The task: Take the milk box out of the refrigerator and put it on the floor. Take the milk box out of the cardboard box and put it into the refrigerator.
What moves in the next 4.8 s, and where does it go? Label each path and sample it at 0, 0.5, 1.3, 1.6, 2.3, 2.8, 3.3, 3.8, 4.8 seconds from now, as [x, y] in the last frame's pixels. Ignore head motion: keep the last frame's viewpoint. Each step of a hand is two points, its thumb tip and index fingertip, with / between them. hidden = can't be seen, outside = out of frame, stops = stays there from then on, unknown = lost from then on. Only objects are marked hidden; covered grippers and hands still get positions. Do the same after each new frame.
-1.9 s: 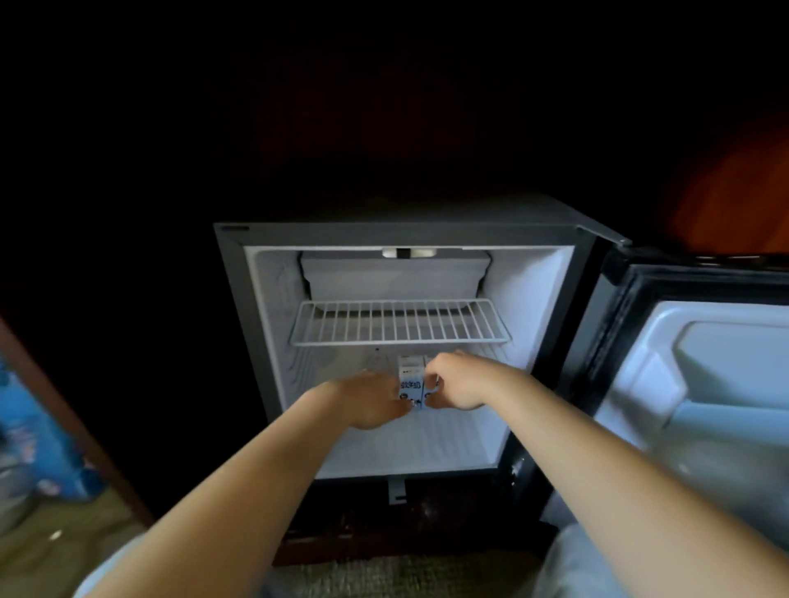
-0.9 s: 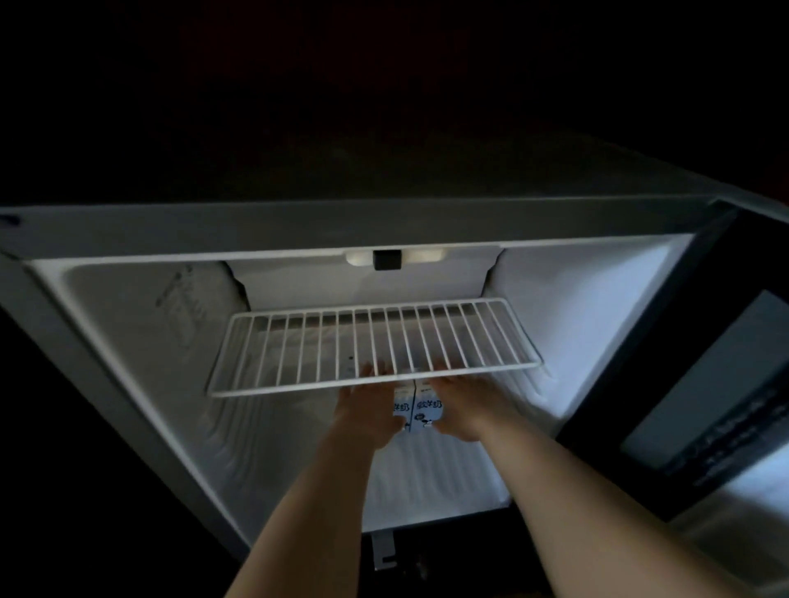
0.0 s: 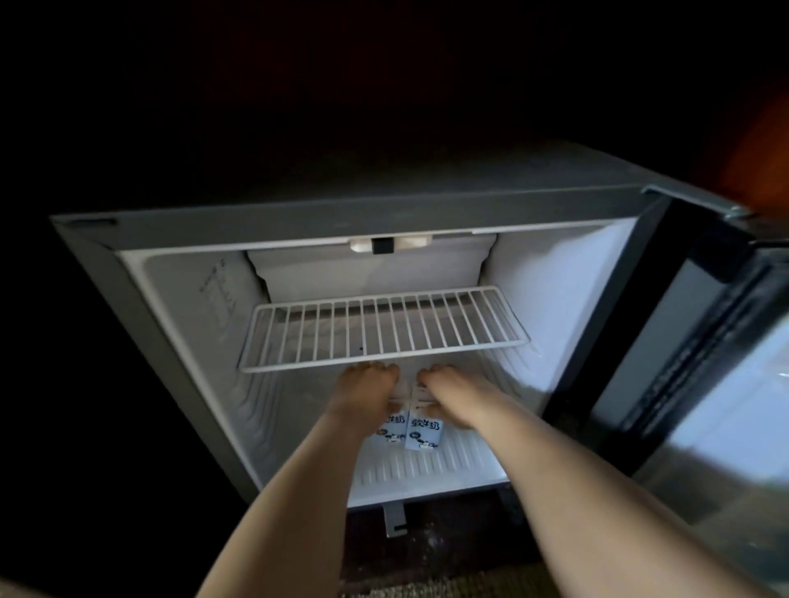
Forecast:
small blue and white milk carton: [394, 417] [410, 450] hidden hidden outside outside outside outside hidden
small blue and white milk carton: [425, 419] [455, 451] hidden hidden outside outside outside outside hidden
left hand: [400, 395]/[394, 371] [430, 417]/[414, 392] unknown
right hand: [423, 401]/[426, 389] [442, 430]/[457, 410] unknown

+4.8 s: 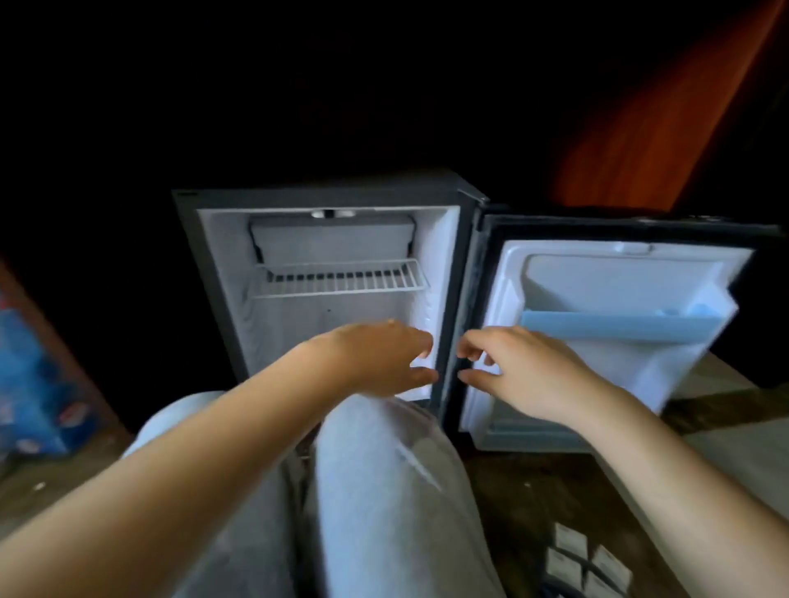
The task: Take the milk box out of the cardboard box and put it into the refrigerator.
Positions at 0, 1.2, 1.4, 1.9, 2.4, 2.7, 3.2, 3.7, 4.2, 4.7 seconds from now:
small blue and white milk carton: hidden outside outside outside outside outside outside outside [228, 271] [290, 255]
small blue and white milk carton: hidden outside outside outside outside outside outside [41, 429] [297, 252] [337, 260]
left hand: [439, 369]/[429, 353] outside outside outside outside outside outside outside [226, 251]/[213, 223] [291, 258]/[283, 237]
right hand: [451, 366]/[453, 352] outside outside outside outside outside outside [62, 441]/[68, 392] [309, 266]/[313, 228] [337, 278]/[333, 243]

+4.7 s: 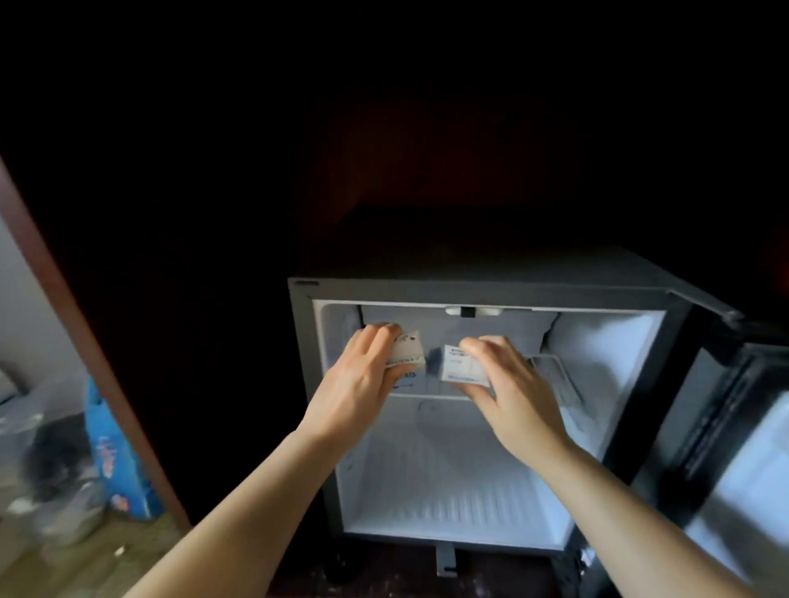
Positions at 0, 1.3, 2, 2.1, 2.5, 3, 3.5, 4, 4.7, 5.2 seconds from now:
small blue and white milk carton: [406, 360] [392, 340] [388, 336] [388, 336] stops
small blue and white milk carton: [464, 367] [428, 341] [425, 338] [425, 337] [424, 330] stops
left hand: [405, 363]/[397, 333] [384, 357]/[385, 336] [389, 356]/[380, 350] [387, 359]/[378, 349] [374, 394]/[370, 384] [76, 571]/[76, 542] outside outside outside outside
right hand: [459, 388]/[460, 346] [420, 354]/[434, 351] [420, 351]/[442, 344] [425, 352]/[443, 346] [386, 375]/[396, 370] [120, 568]/[144, 536] outside outside outside outside

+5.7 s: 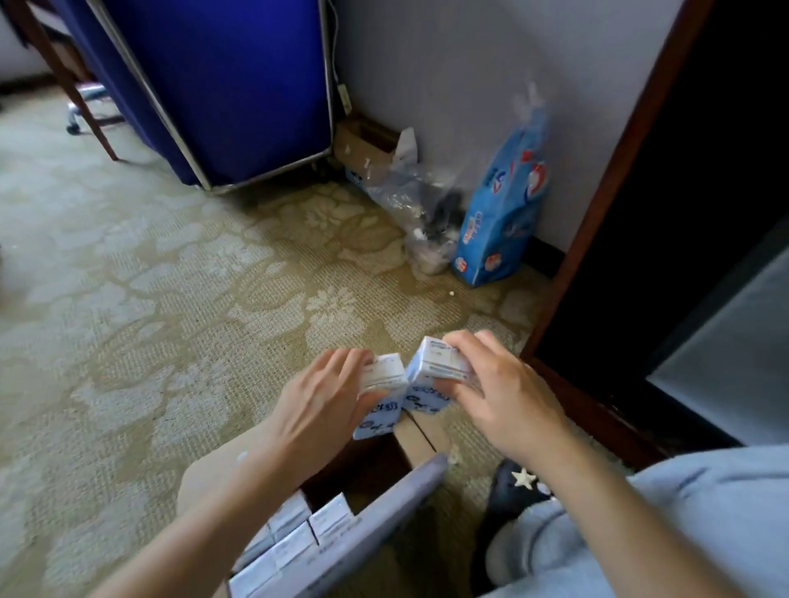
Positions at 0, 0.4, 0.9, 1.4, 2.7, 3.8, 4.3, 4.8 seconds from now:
small blue and white milk carton: [381, 395] [709, 290] outside outside outside outside outside outside
small blue and white milk carton: [434, 374] [772, 289] outside outside outside outside outside outside
left hand: [382, 383]/[368, 360] [670, 307]/[625, 263] outside outside outside outside outside [660, 272]/[636, 262]
right hand: [437, 377]/[431, 341] [741, 308]/[757, 252] outside outside outside outside outside [724, 257]/[718, 264]

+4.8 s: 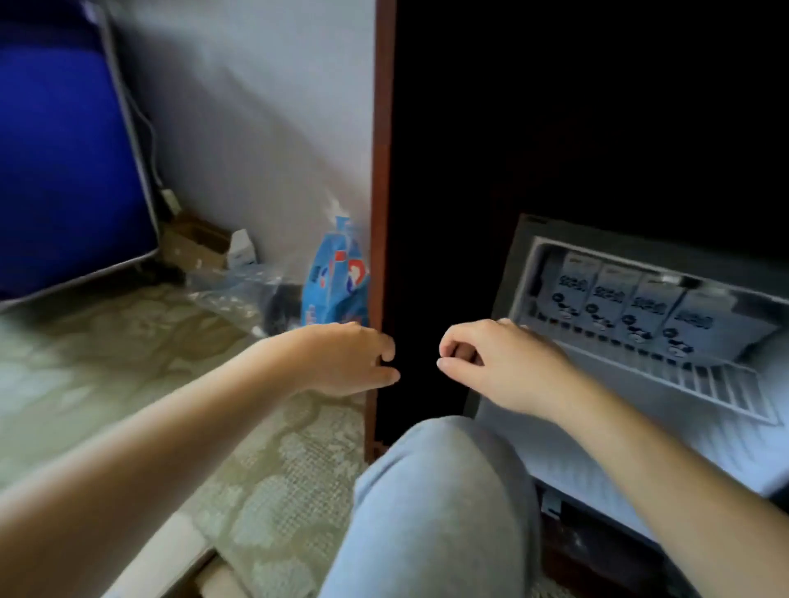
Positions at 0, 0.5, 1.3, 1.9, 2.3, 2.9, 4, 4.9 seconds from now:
small blue and white milk carton: hidden outside outside outside [241, 467] [622, 343] [743, 348] [746, 342]
left hand: [401, 370]/[394, 358] [177, 581]/[186, 558] outside outside/[142, 564] [273, 453]/[281, 408] [593, 342]/[606, 295] [691, 362]/[703, 346] [689, 367]/[700, 350]
right hand: [430, 356]/[433, 359] [181, 556]/[196, 534] outside outside/[157, 565] [273, 471]/[286, 424] [589, 363]/[597, 315] [733, 356]/[753, 346] [725, 359]/[728, 360]

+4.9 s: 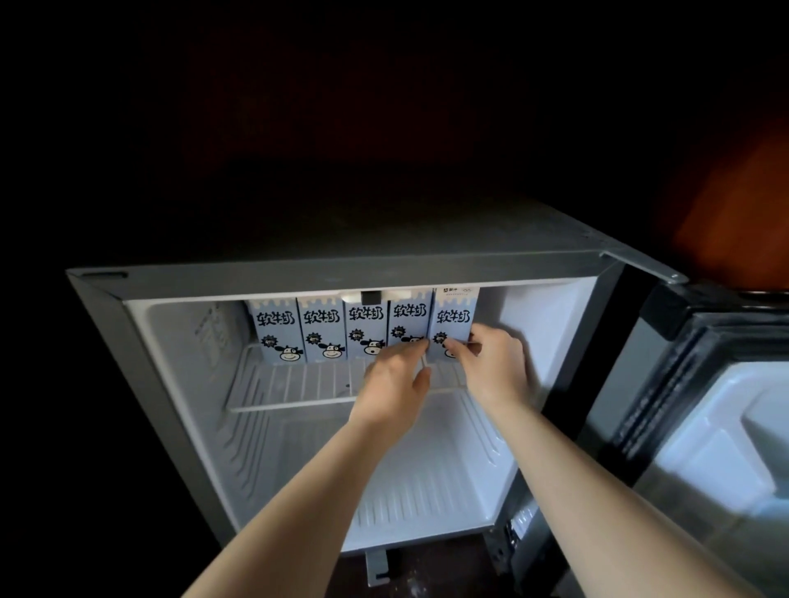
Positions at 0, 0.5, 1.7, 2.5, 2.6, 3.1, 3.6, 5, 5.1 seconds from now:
small blue and white milk carton: [452, 323] [449, 317] hidden hidden hidden hidden hidden [453, 419] [453, 419]
small blue and white milk carton: hidden hidden hidden hidden hidden hidden hidden outside [339, 545]

